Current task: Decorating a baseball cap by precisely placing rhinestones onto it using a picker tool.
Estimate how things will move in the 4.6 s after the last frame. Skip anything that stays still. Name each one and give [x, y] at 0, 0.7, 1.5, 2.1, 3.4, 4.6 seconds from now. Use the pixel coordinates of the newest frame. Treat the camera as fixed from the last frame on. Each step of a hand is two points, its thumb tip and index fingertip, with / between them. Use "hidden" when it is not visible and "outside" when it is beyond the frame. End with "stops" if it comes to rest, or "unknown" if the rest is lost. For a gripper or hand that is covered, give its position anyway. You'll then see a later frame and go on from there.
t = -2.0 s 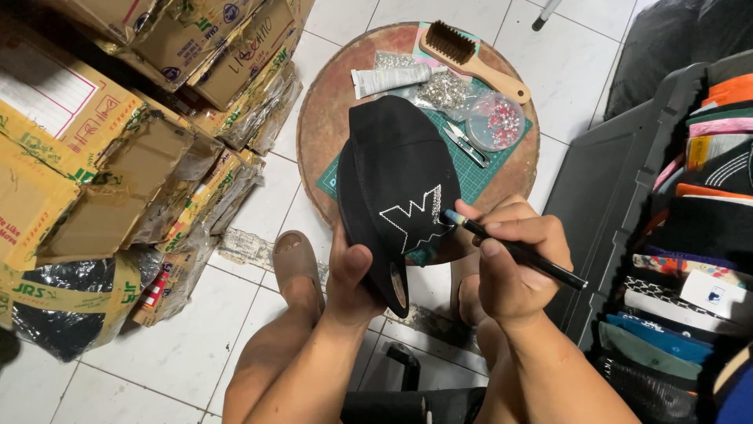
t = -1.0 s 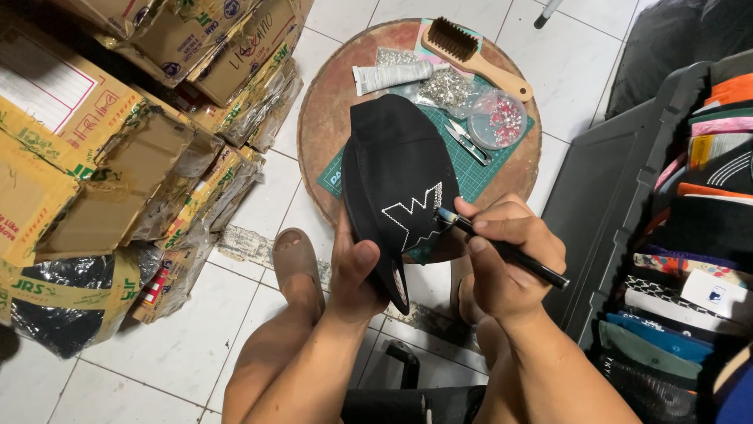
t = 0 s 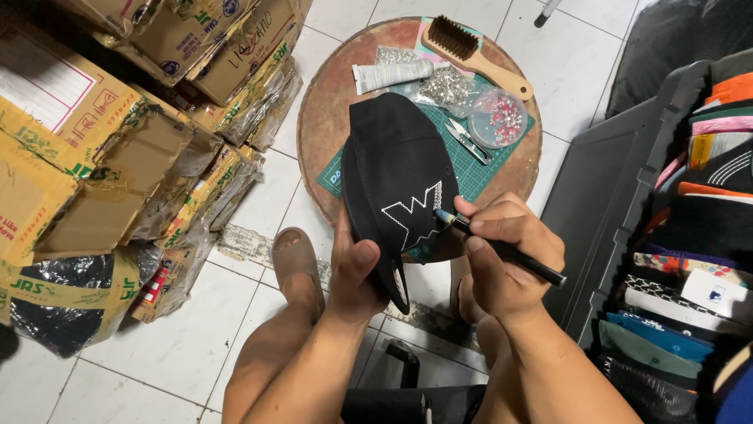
black baseball cap with rhinestone logo: [397, 187] [374, 165] [328, 143] [323, 135] [321, 132] [327, 140]
black rhinestone picker pen with blue tip: [500, 247] [571, 223] [558, 169] [494, 162] [483, 171] [500, 160]
left hand: [378, 246]/[372, 162] [329, 233]/[360, 174] [286, 212]/[305, 158] [286, 209]/[304, 153] [278, 202]/[298, 146] [286, 202]/[306, 146]
right hand: [466, 232]/[470, 229] [553, 216]/[567, 205] [542, 157]/[544, 155] [477, 165]/[479, 156] [461, 179]/[461, 175] [493, 159]/[494, 157]

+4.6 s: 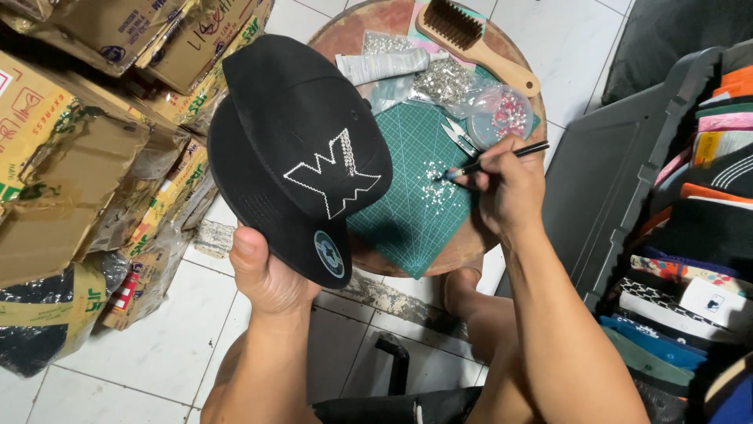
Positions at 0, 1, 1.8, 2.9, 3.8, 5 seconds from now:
black baseball cap with rhinestone logo: [298, 151] [322, 169] [313, 168] [322, 171] [323, 175] [316, 175]
black rhinestone picker pen with blue tip: [494, 160] [513, 166] [473, 185] [497, 167] [490, 157] [491, 155]
left hand: [250, 227]/[274, 157] [277, 232]/[297, 152] [264, 231]/[289, 153] [277, 230]/[297, 148] [281, 230]/[301, 147] [269, 235]/[295, 154]
right hand: [487, 160]/[488, 157] [504, 164]/[501, 160] [452, 190]/[450, 184] [510, 160]/[503, 161] [502, 150]/[495, 161] [499, 144]/[483, 158]

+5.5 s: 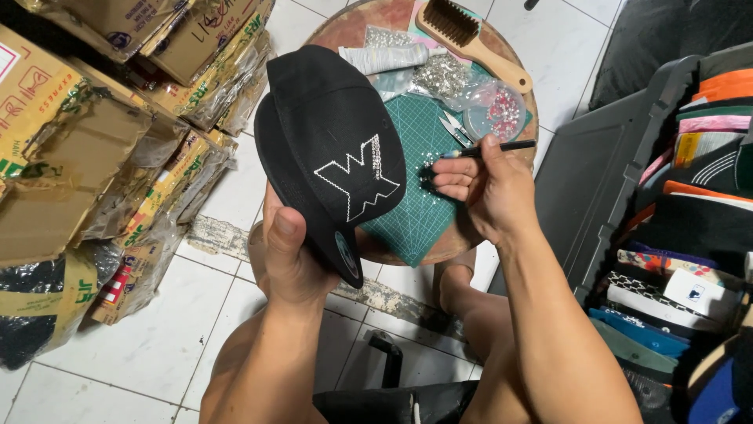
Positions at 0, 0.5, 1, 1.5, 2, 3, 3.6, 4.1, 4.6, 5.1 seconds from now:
black baseball cap with rhinestone logo: [329, 152] [329, 150] [333, 153] [370, 164] [375, 170] stops
black rhinestone picker pen with blue tip: [489, 148] [489, 150] [497, 149] [516, 162] [502, 185] [482, 200] [499, 195] [490, 206] stops
left hand: [283, 207]/[305, 132] [278, 208]/[304, 136] [285, 205]/[304, 130] [343, 212]/[343, 137] [365, 206]/[354, 140] [371, 204]/[354, 139] [373, 209]/[354, 142] [375, 218]/[355, 140] stops
right hand: [495, 138]/[479, 154] [492, 140]/[481, 144] [514, 135]/[490, 144] [541, 152]/[508, 147] [482, 185]/[483, 175] [449, 196]/[454, 191] [468, 191]/[470, 185] [457, 198]/[460, 192] stops

